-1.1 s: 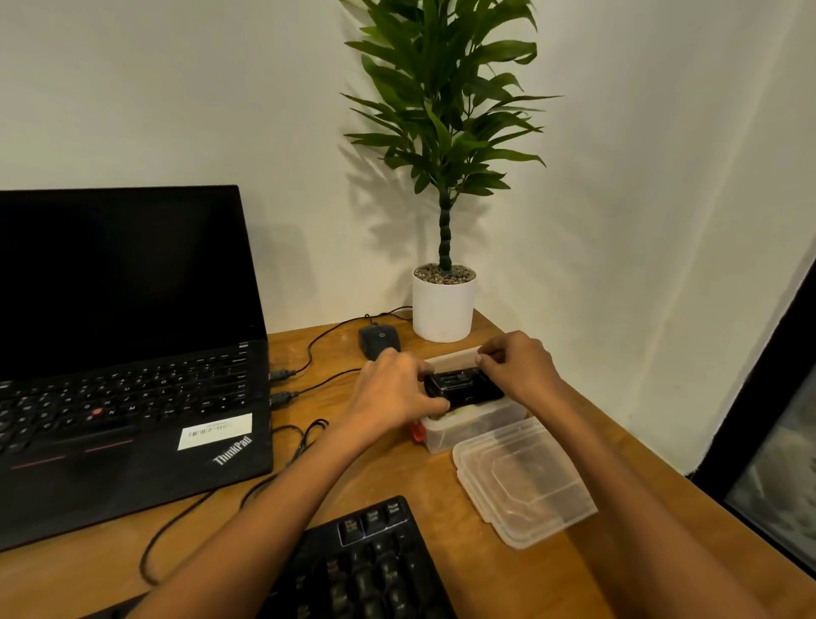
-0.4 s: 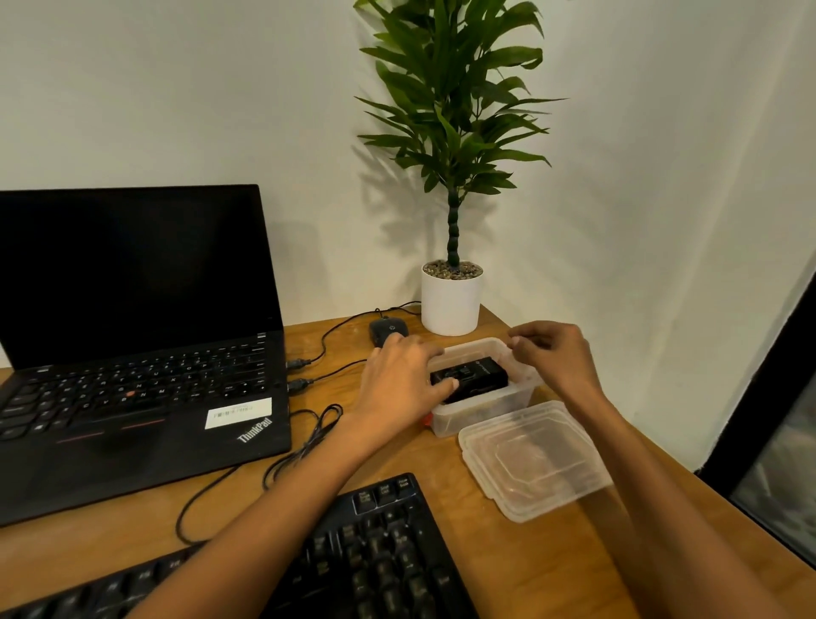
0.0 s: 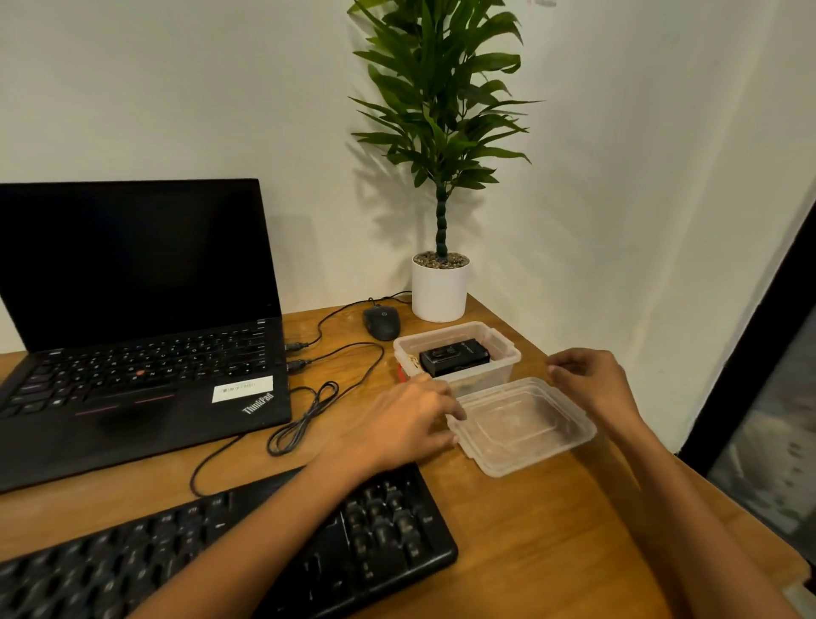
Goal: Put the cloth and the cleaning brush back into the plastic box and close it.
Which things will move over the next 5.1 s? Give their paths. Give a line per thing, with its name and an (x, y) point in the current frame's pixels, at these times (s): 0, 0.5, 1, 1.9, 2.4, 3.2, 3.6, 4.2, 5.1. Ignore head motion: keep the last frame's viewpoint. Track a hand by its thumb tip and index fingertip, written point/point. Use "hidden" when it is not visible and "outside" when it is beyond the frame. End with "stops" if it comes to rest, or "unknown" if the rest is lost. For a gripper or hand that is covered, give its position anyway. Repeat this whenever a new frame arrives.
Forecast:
clear plastic lid: (522, 425) (521, 427) (525, 429) (452, 342) (451, 346) (453, 349) stops
left hand: (465, 432)/(471, 406) (455, 436)/(467, 421) (462, 430)/(461, 421) (400, 362)/(400, 354) (402, 365)/(411, 370) (408, 358)/(402, 338) (415, 363)/(408, 371) (409, 366)/(407, 372) (414, 346)/(399, 332)
right hand: (549, 365)/(545, 359) (564, 397)/(558, 391) (569, 389)/(562, 389) (498, 320)/(503, 308) (499, 324)/(500, 318) (501, 329)/(499, 325) (498, 331)/(490, 335) (498, 333)/(511, 318) (497, 332)/(508, 318)

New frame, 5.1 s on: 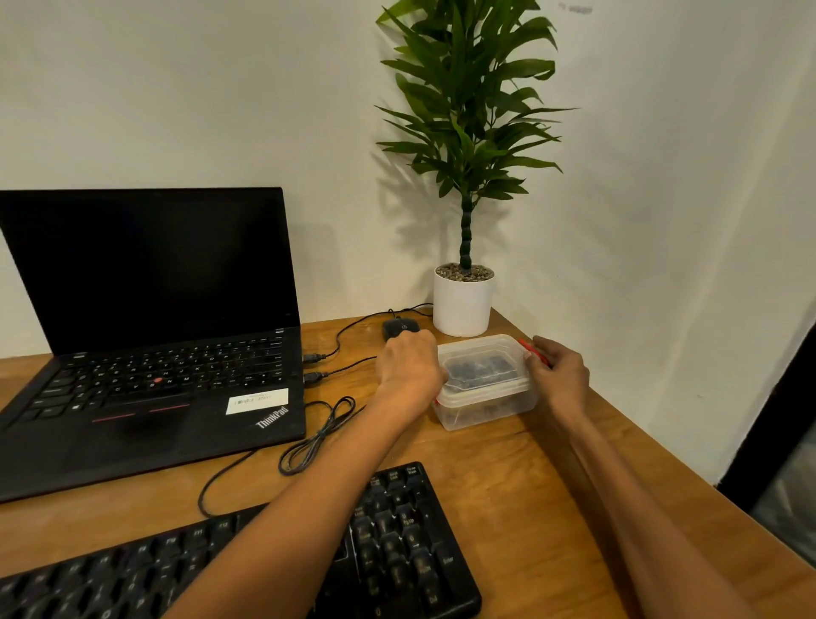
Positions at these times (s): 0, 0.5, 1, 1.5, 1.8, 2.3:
left hand: (435, 363)/(420, 348) (414, 375)/(399, 396) (162, 570)/(201, 484) outside outside outside
right hand: (525, 350)/(536, 336) (529, 346)/(543, 328) (391, 391)/(390, 361) outside/(211, 541) outside/(211, 552) outside/(209, 541)

